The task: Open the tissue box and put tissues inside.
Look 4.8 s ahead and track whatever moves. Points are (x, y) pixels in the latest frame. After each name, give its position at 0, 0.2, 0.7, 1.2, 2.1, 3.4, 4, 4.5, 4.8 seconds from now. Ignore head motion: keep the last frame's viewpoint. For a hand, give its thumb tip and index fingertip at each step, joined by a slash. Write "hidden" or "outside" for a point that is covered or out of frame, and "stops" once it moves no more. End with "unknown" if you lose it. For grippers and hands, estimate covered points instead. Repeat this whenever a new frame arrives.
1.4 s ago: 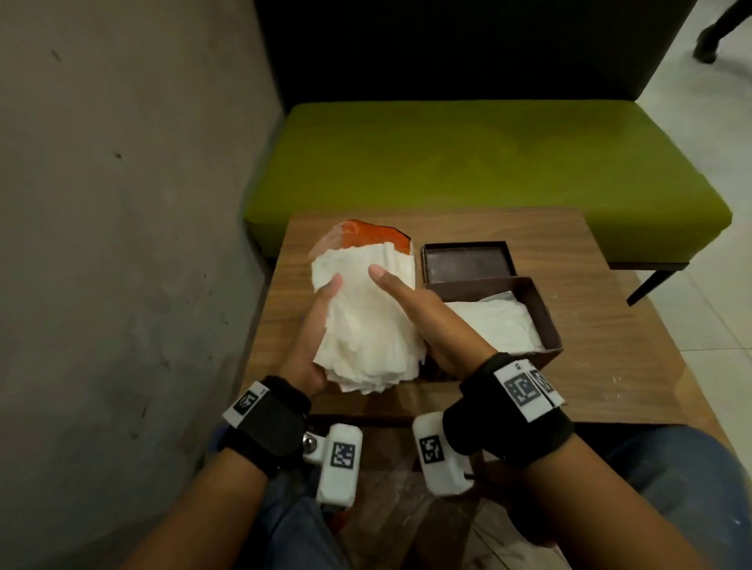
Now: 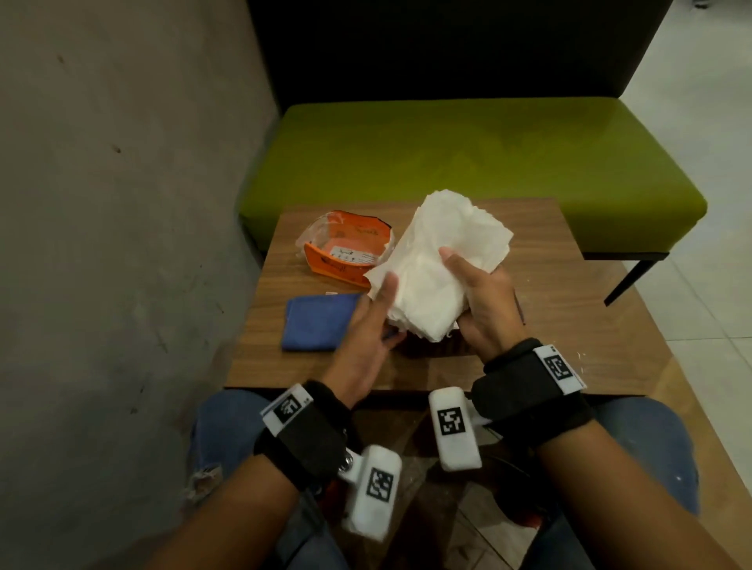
stack of white tissues: (437, 264) (426, 268) (404, 268) (438, 273) (452, 296) (461, 291) (458, 292) (468, 293) hidden
dark brown plastic box lid: (447, 248) (447, 248) (447, 248) (447, 248) (447, 248) (447, 248) (441, 220) (457, 197) (466, 282)
left hand: (395, 273)/(398, 272) (414, 284)/(402, 272) (363, 237)/(345, 236) (395, 259)/(383, 246) (436, 307)/(437, 286) (398, 272)/(417, 262) (408, 245)/(412, 236) (391, 174)/(391, 168) (419, 236)/(424, 248)
right hand: (436, 256)/(449, 240) (424, 262)/(436, 241) (450, 229)/(428, 235) (460, 269)/(455, 247) (468, 294)/(456, 263) (428, 327)/(429, 294) (448, 300)/(449, 288) (541, 215)/(539, 210) (520, 253)/(513, 273)

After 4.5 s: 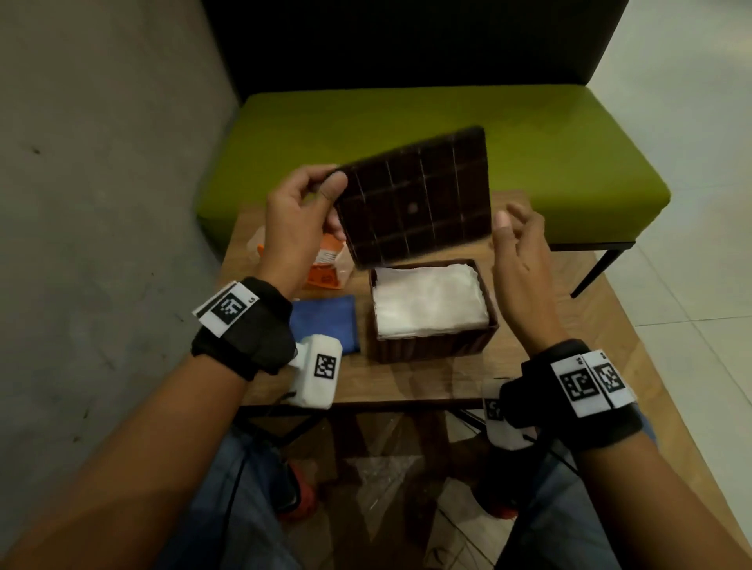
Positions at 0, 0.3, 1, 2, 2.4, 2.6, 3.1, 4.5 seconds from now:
brown woven tissue box: (431, 314) (431, 314) (431, 314) (430, 313) (429, 264) (435, 289) (430, 307) (437, 305)
dark brown plastic box lid: (415, 197) (431, 285) (429, 296) (429, 294) hidden hidden hidden hidden
left hand: (339, 175)/(339, 169) (378, 239)/(383, 252) (385, 254)/(379, 261) (388, 256)/(378, 273) (376, 252)/(371, 253) (385, 300)/(368, 283) (421, 287)/(425, 271) (401, 321)/(380, 281)
right hand: (501, 217)/(500, 210) (483, 254)/(477, 275) (476, 264)/(478, 258) (465, 258)/(472, 284) (458, 258)/(489, 241) (449, 308)/(487, 266) (410, 323)/(456, 251) (459, 325)/(481, 293)

